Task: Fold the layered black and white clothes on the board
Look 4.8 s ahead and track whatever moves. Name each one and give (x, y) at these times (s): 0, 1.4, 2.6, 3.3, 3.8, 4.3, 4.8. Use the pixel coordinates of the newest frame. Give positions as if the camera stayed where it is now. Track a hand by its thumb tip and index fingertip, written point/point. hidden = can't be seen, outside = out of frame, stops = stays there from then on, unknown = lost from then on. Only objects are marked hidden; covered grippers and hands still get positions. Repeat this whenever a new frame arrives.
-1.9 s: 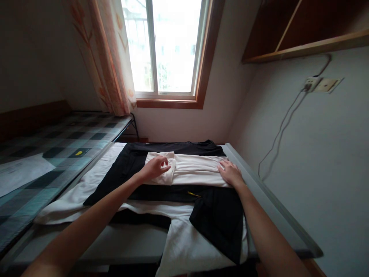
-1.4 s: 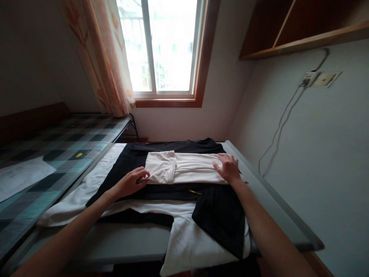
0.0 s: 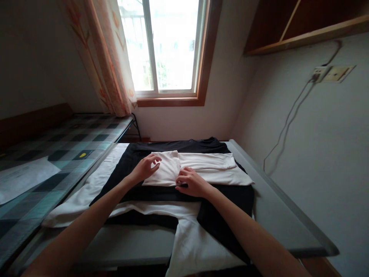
small white folded garment: (195, 168) (194, 168) (196, 168) (182, 168) stops
left hand: (159, 164)/(162, 163) (186, 168)/(183, 158) unknown
right hand: (177, 188)/(178, 187) (229, 158)/(229, 158) (231, 162)/(231, 160) (199, 154)/(198, 152) (183, 155)/(186, 161) (188, 154)/(189, 155) (190, 151)/(191, 152)

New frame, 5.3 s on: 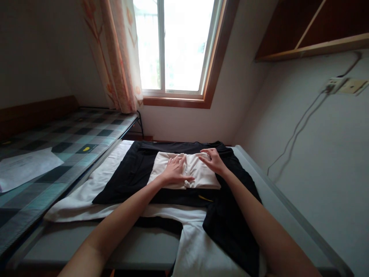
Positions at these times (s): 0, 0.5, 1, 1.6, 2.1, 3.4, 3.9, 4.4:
small white folded garment: (184, 171) (184, 170) (183, 170) (183, 171) (185, 171) (184, 171) (185, 171) (194, 166)
left hand: (194, 180)/(188, 159) (195, 180)/(190, 162) (195, 181)/(189, 162) (195, 181)/(190, 162) (193, 188)/(190, 162) (159, 152)/(153, 154) (163, 159)/(156, 161) unknown
right hand: (199, 157)/(200, 152) (215, 186)/(203, 175) (216, 183)/(206, 178) (191, 167)/(191, 159) (194, 165)/(196, 157) (209, 163)/(213, 166) (207, 161)/(210, 164) (215, 157)/(217, 156)

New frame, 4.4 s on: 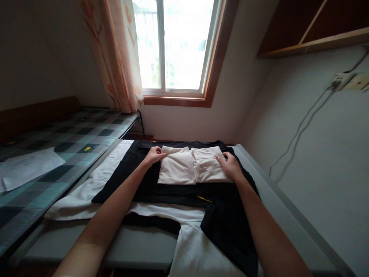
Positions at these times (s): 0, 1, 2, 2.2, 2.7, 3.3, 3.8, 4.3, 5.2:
small white folded garment: (194, 165) (196, 167) (191, 165) (178, 166) (176, 166) (176, 167) (178, 166) (177, 166) (157, 125)
right hand: (215, 157)/(217, 156) (215, 161)/(218, 163) (207, 147)/(207, 145) (184, 157)/(181, 151) (179, 182)/(176, 168) (182, 175)/(179, 164) (191, 164)/(189, 162) (190, 166)/(190, 166) (193, 160)/(191, 161)

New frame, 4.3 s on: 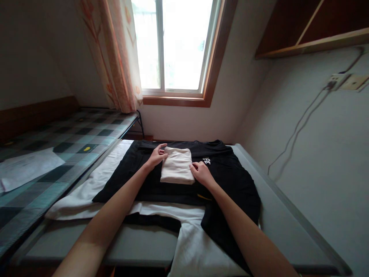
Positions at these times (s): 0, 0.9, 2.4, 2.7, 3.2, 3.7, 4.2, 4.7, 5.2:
small white folded garment: (178, 165) (158, 125) (185, 160) stops
left hand: (170, 155)/(167, 145) (165, 135)/(166, 131) unknown
right hand: (190, 165)/(190, 165) (193, 159)/(191, 161) stops

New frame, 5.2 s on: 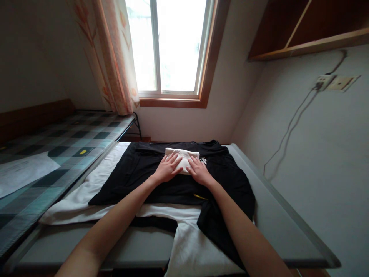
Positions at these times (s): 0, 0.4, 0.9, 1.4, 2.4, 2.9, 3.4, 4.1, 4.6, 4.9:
small white folded garment: (182, 161) (182, 161) (182, 161) (183, 160) (183, 163) (189, 164) (194, 162) stops
left hand: (182, 169)/(182, 158) (183, 171)/(183, 161) (184, 171)/(185, 170) (183, 167)/(184, 166) (187, 173)/(187, 172) (188, 179)/(193, 172) (183, 174)/(188, 167) (183, 176)/(188, 172) (169, 161)/(170, 158) (154, 160)/(152, 157)
right hand: (187, 168)/(187, 159) (190, 163)/(189, 157) (198, 160)/(198, 156) (201, 153)/(201, 154) (194, 161)/(193, 155) (197, 163)/(198, 155) (205, 160)/(204, 156) (203, 164)/(201, 160) stops

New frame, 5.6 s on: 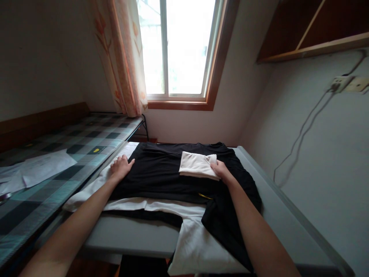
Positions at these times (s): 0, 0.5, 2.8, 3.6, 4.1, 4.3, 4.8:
small white folded garment: (199, 165) (199, 165) hidden (249, 155) stops
left hand: (134, 160)/(127, 161) (131, 160)/(127, 162) (119, 163)/(117, 166) (118, 167)/(110, 169) (119, 163)/(114, 165) (117, 162)/(112, 163) (110, 161)/(105, 161)

